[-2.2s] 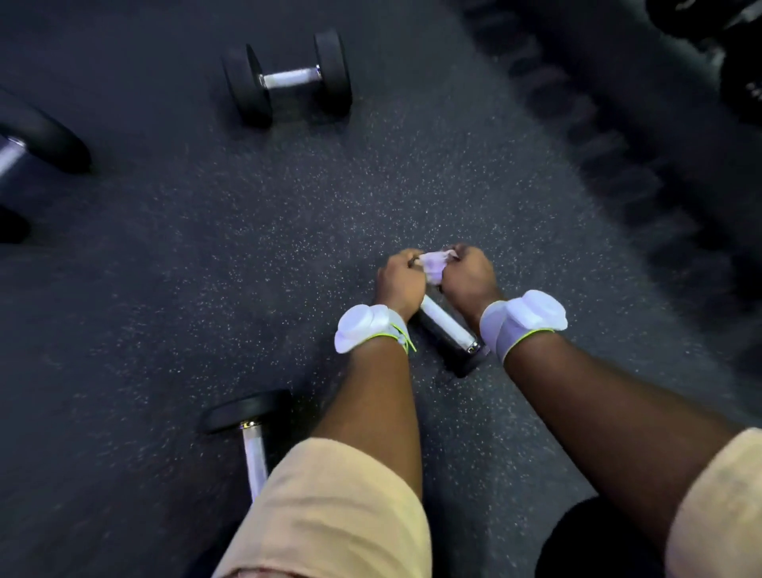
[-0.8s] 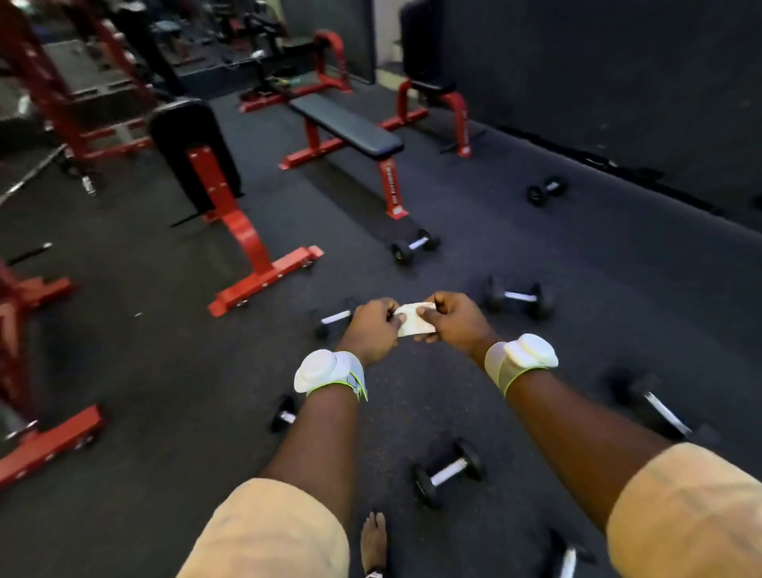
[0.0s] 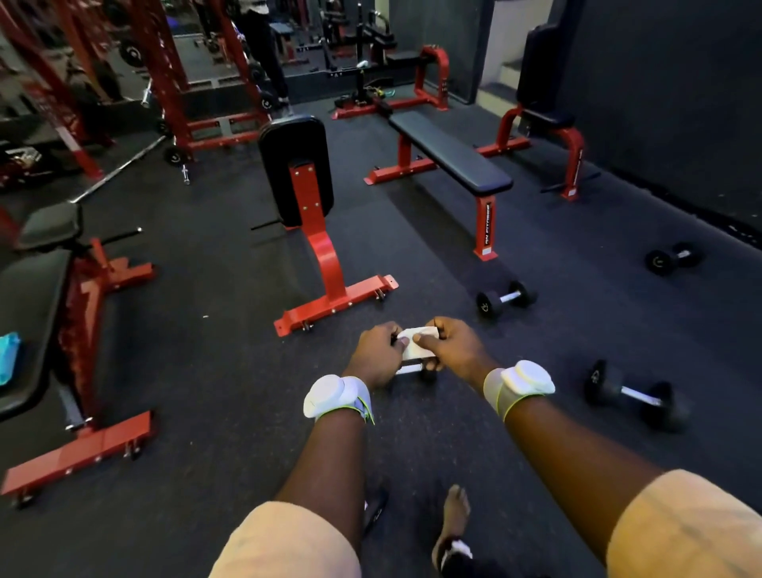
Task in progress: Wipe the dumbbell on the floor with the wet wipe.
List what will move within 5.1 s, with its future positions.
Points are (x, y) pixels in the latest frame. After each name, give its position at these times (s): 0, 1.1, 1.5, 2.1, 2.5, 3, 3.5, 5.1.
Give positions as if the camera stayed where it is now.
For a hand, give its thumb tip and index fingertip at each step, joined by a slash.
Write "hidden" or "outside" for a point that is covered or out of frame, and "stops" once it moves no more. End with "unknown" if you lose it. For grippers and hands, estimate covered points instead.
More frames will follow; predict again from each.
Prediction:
white wet wipe: (418, 342) (405, 250) (401, 300) (392, 361) (391, 363) (392, 363) (405, 361) (396, 371)
left hand: (403, 341)/(404, 348) (393, 255)/(394, 251) (387, 308)/(385, 307) (387, 381)/(383, 353) (387, 372)/(383, 355) (386, 375)/(383, 355) (385, 376)/(383, 355) (391, 371)/(383, 358)
right hand: (417, 339)/(423, 343) (407, 250)/(406, 250) (405, 299)/(401, 300) (392, 361)/(391, 362) (392, 361)/(392, 365) (392, 365)/(390, 366) (404, 363)/(404, 365) (395, 376)/(393, 375)

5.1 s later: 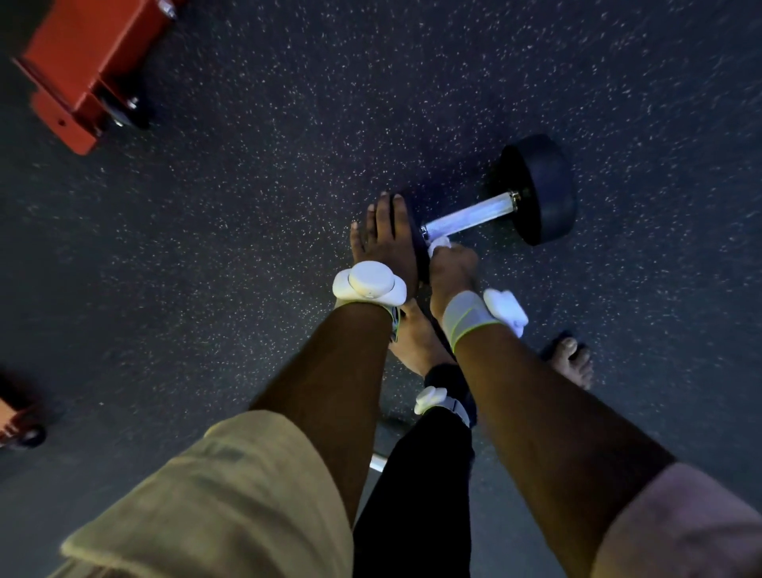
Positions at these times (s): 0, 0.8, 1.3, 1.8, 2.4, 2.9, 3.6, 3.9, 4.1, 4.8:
white wet wipe: (439, 245) (480, 235) (490, 220) (502, 200) (441, 215) (450, 215) (463, 227) (478, 209) (570, 183) hidden
left hand: (423, 243)/(391, 198) (412, 255)/(393, 201) (413, 273)/(392, 198) (410, 264)/(390, 197) (410, 264)/(391, 199) (408, 258)/(391, 197) (426, 268)/(398, 192) (463, 226)/(456, 204) (559, 161)/(517, 166) unknown
right hand: (438, 258)/(433, 268) (483, 229)/(468, 232) unknown

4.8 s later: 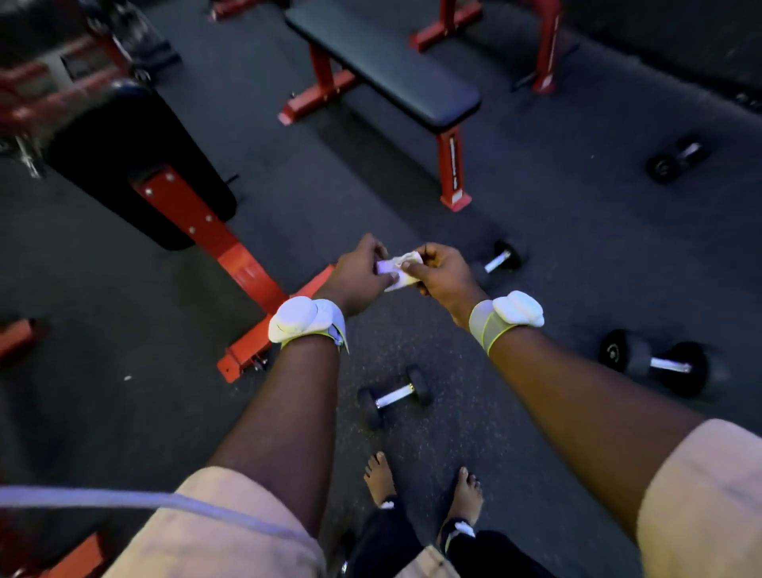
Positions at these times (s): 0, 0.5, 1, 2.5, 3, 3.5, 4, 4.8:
white wet wipe: (400, 271) (404, 227) (444, 182) (598, 95) (525, 172) (497, 236) (485, 259) (479, 265)
left hand: (395, 273)/(385, 259) (398, 223)/(400, 201) (440, 164)/(445, 159) (579, 92)/(580, 89) (512, 172)/(511, 173) (491, 242)/(476, 243) (482, 275)/(465, 258) (483, 261)/(466, 258)
right hand: (406, 265)/(409, 265) (407, 216)/(411, 220) (451, 172)/(459, 181) (601, 91)/(594, 96) (528, 164)/(521, 168) (501, 236)/(496, 236) (487, 263)/(481, 262) (484, 264)/(483, 267)

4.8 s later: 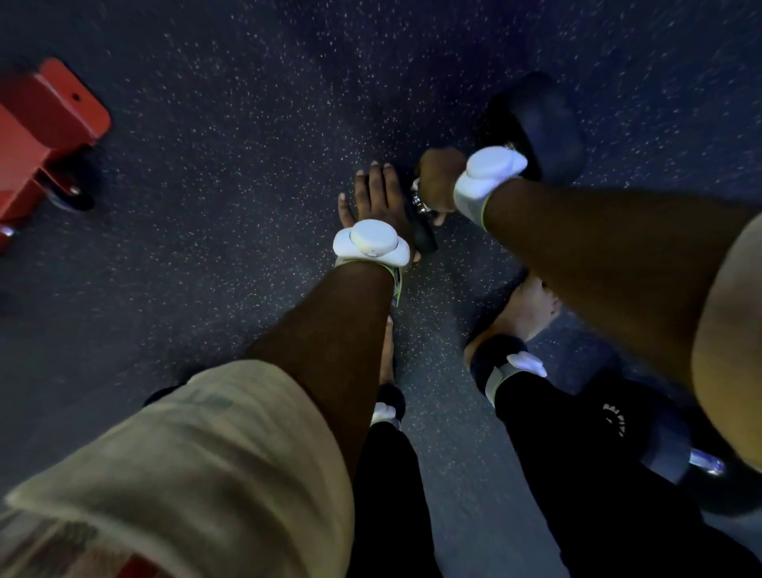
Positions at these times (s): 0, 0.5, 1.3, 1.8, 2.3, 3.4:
white wet wipe: (417, 187) (420, 190) (490, 151) (499, 141) (499, 147) (440, 220)
left hand: (419, 205)/(381, 163) (414, 220)/(382, 166) (420, 234)/(384, 169) (419, 243)/(385, 170) (416, 236)/(384, 184) (409, 214)/(386, 182)
right hand: (428, 190)/(429, 193) (431, 187)/(426, 190) (486, 174)/(479, 164) (498, 172)/(494, 170) (497, 178)/(486, 167) (437, 224)/(427, 235)

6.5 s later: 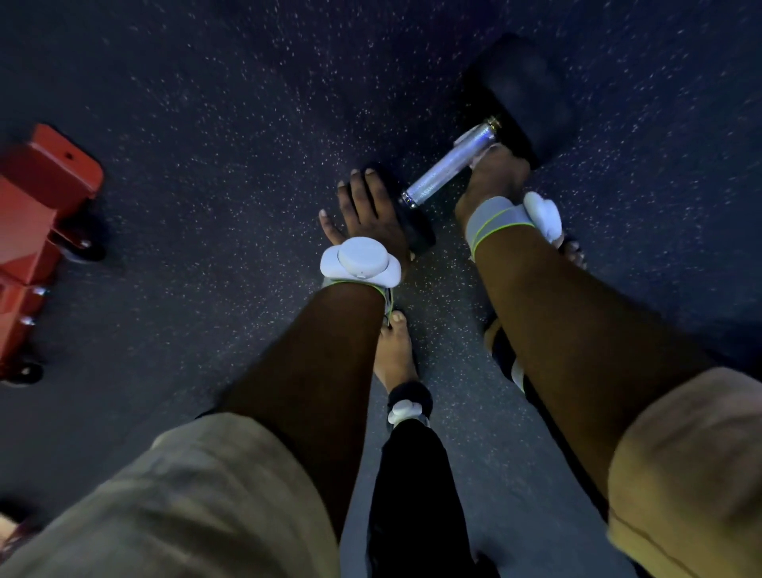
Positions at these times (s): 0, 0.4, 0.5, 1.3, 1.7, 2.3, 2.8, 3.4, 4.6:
white wet wipe: hidden (477, 168) (456, 146) (431, 168) (423, 188) (417, 206) hidden hidden hidden
left hand: (398, 231)/(362, 174) (390, 197)/(380, 191) (385, 200)/(374, 193) (390, 207)/(374, 184) (379, 195)/(350, 176) (415, 244)/(376, 177) unknown

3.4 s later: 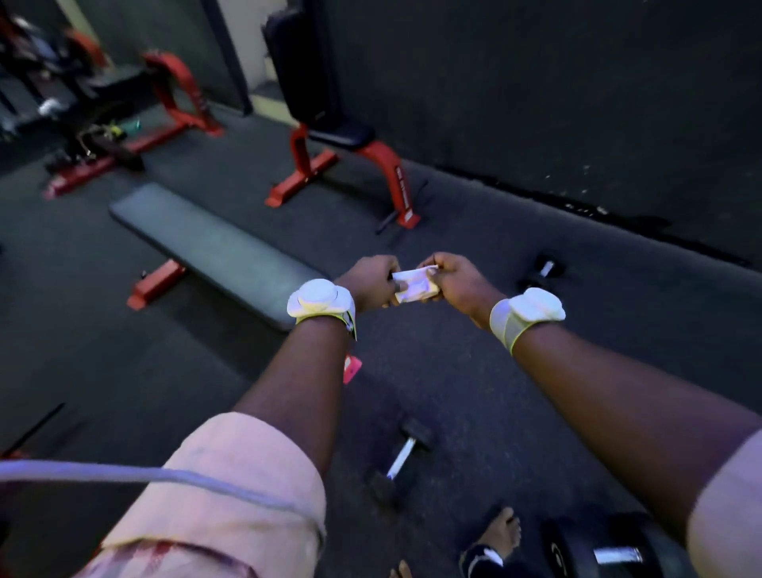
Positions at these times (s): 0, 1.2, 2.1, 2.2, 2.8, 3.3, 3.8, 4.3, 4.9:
white wet wipe: (416, 284) (594, 103) (652, 103) (657, 110) (621, 175) (566, 257) (555, 265) (554, 267) hidden
left hand: (397, 286)/(394, 286) (577, 97)/(579, 101) (643, 96)/(642, 96) (645, 105)/(647, 102) (616, 172)/(617, 168) (557, 240)/(576, 245) (553, 258)/(569, 263) stops
right hand: (430, 276)/(418, 280) (612, 100)/(602, 99) (656, 100)/(648, 104) (657, 108)/(650, 114) (625, 173)/(621, 176) (568, 256)/(567, 259) (552, 259)/(554, 263) (552, 263)/(551, 267) (548, 268)/(546, 272)

